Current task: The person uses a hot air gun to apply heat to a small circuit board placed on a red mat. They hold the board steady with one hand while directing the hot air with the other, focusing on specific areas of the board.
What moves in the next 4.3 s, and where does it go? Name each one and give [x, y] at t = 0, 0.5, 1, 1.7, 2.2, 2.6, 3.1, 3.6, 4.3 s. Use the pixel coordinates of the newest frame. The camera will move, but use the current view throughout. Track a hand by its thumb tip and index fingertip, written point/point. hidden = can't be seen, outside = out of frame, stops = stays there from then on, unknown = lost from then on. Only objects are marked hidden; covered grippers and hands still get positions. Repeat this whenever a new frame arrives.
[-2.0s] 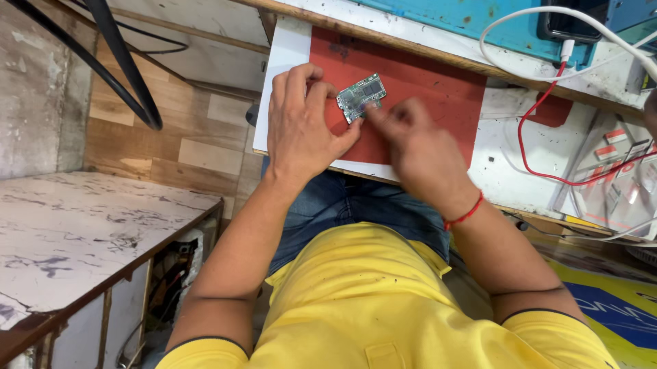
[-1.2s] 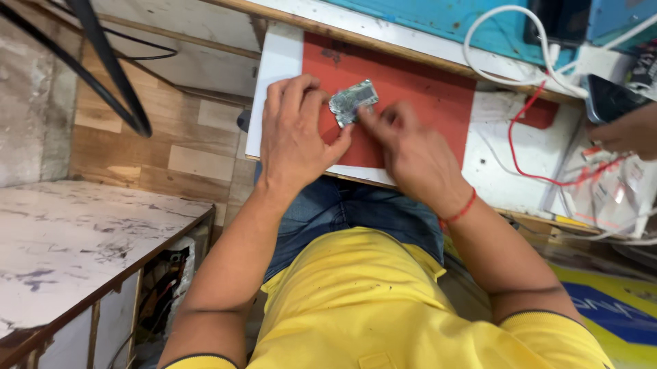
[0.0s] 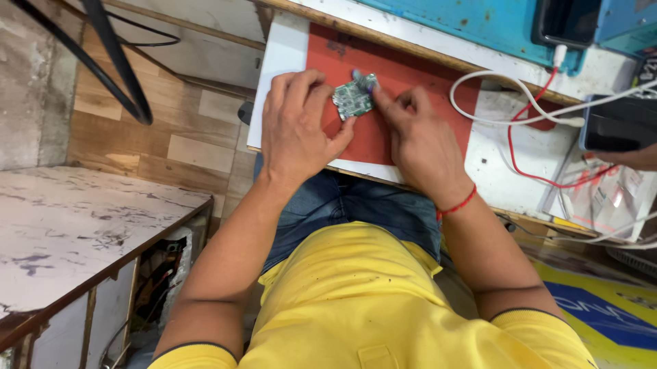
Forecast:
small green circuit board: [354, 98] [354, 95] [360, 91] [357, 90] [359, 94] [360, 96] [359, 95] [353, 78] [353, 78]
purple and teal toothbrush: [371, 88] [349, 114] [353, 109] [357, 108] [349, 111] [357, 86] [390, 81] hidden hidden
left hand: [348, 121]/[330, 90] [346, 120]/[328, 90] [348, 117]/[331, 87] [348, 115]/[332, 85] [349, 119]/[331, 86] [351, 124]/[335, 88] [350, 121]/[334, 86] [438, 290]/[433, 227] [268, 136]/[237, 120]
right hand: [397, 120]/[374, 86] [386, 141]/[358, 113] [383, 136]/[359, 105] [395, 138]/[363, 106] [387, 133]/[357, 106] [386, 122]/[361, 86] [411, 110]/[396, 78] [417, 119]/[412, 85] [423, 118]/[423, 88]

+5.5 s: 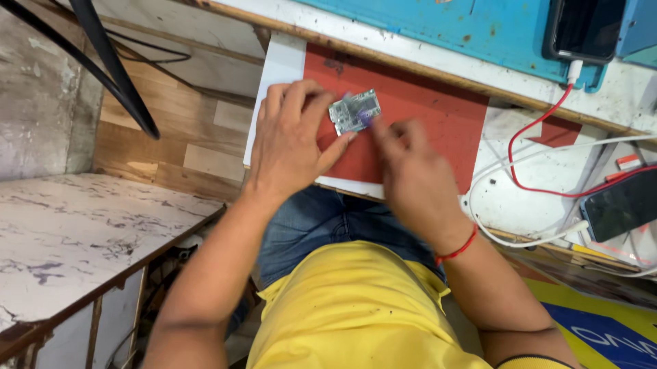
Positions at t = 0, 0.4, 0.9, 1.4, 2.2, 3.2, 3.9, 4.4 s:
purple and teal toothbrush: [366, 117] [382, 107] [372, 122] [355, 126] [371, 102] [372, 108] [375, 114] [376, 117]
left hand: [347, 135]/[330, 96] [347, 142]/[332, 103] [346, 138]/[329, 106] [343, 138]/[328, 107] [345, 135]/[327, 102] [346, 138]/[329, 102] [347, 141]/[330, 108] [351, 142]/[333, 112]
right hand: [387, 155]/[378, 116] [401, 161]/[378, 117] [401, 158]/[378, 113] [394, 156]/[365, 115] [402, 151]/[378, 111] [399, 151]/[375, 105] [392, 143]/[367, 99] [400, 142]/[370, 95]

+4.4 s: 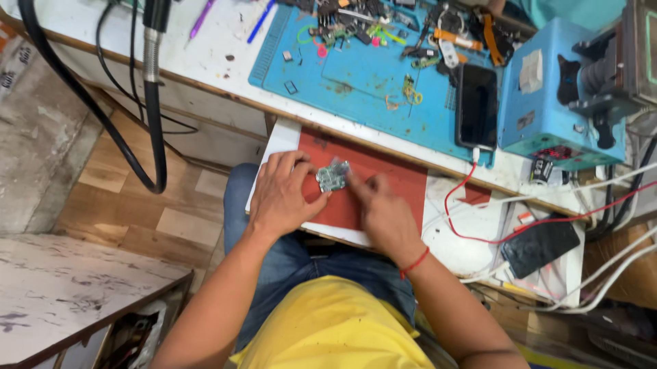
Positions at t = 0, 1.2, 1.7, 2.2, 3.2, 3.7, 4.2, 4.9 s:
small green circuit board: [333, 176] [333, 163] [343, 172] [327, 158] [340, 158] [340, 158] [340, 158] [330, 177]
purple and teal toothbrush: [346, 172] hidden [358, 164] [342, 163] [418, 177] stops
black hot air gun: [156, 16] [156, 16] [156, 16] [156, 16] [156, 16] [309, 73] [302, 215] [267, 187]
left hand: [327, 192]/[313, 169] [326, 188]/[311, 162] [329, 198]/[314, 175] [322, 187]/[307, 165] [199, 48]/[150, 19] [277, 97]/[263, 77] [300, 239]/[274, 215] [280, 189]/[278, 180]
right hand: [363, 191]/[341, 157] [372, 197]/[348, 159] [374, 195]/[348, 165] [362, 188]/[337, 153] [418, 180]/[418, 167] [400, 197]/[426, 174] [323, 220]/[323, 197] [352, 187]/[340, 161]

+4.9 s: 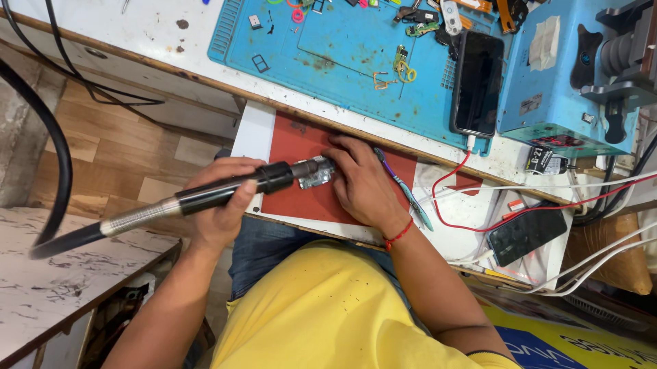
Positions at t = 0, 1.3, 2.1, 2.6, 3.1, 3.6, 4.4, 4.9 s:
small green circuit board: [316, 172] [341, 169] [335, 170] [369, 176] [369, 176] [369, 176] [340, 169] [337, 175]
black hot air gun: [244, 187] [279, 186] [268, 183] [265, 182] [280, 191] [266, 157] [279, 178] [276, 192]
left hand: [260, 189]/[258, 177] [283, 190]/[280, 176] [271, 184]/[270, 171] [268, 179]/[266, 168] [276, 188]/[275, 175] [263, 166]/[262, 153] [277, 178]/[273, 168] [279, 187]/[277, 175]
right hand: [342, 178]/[328, 150] [351, 164]/[348, 137] [347, 172]/[345, 143] outside/[544, 318] outside/[481, 339] [468, 333]/[423, 307] [361, 184]/[357, 154] [356, 180]/[353, 156]

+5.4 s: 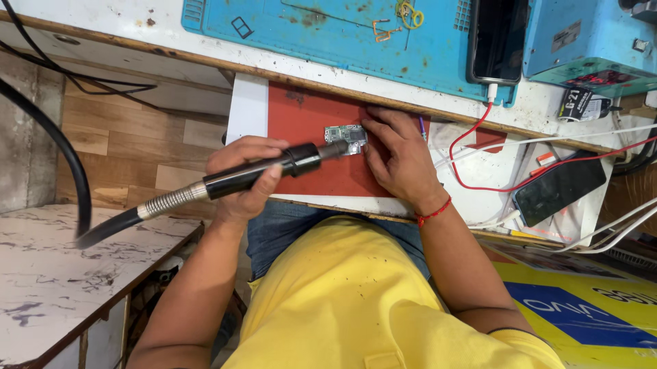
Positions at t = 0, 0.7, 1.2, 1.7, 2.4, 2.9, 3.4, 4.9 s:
black hot air gun: [267, 170] [267, 166] [271, 181] [269, 175] [274, 170] [280, 173] [269, 161] [272, 169]
left hand: [275, 161]/[272, 149] [281, 167]/[277, 153] [280, 171]/[276, 158] [285, 174]/[278, 158] [286, 172]/[282, 157] [287, 163]/[283, 151] [280, 161]/[276, 149] [284, 165]/[280, 154]

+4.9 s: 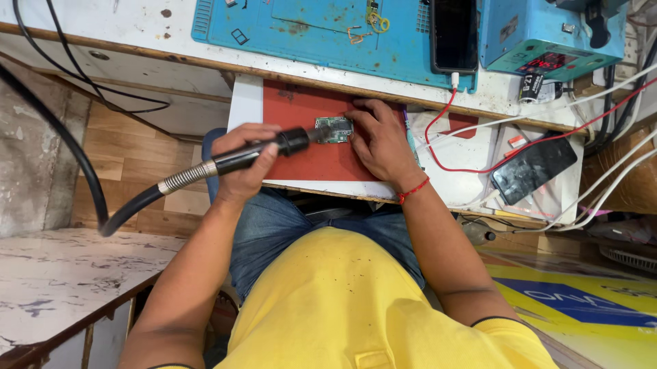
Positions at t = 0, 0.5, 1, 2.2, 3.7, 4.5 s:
black hot air gun: [266, 151] [260, 147] [246, 157] [254, 154] [270, 160] [269, 160]
left hand: [276, 146]/[273, 137] [269, 142]/[266, 134] [257, 156]/[253, 146] [269, 154]/[263, 142] [285, 160]/[279, 146] [283, 160]/[278, 145]

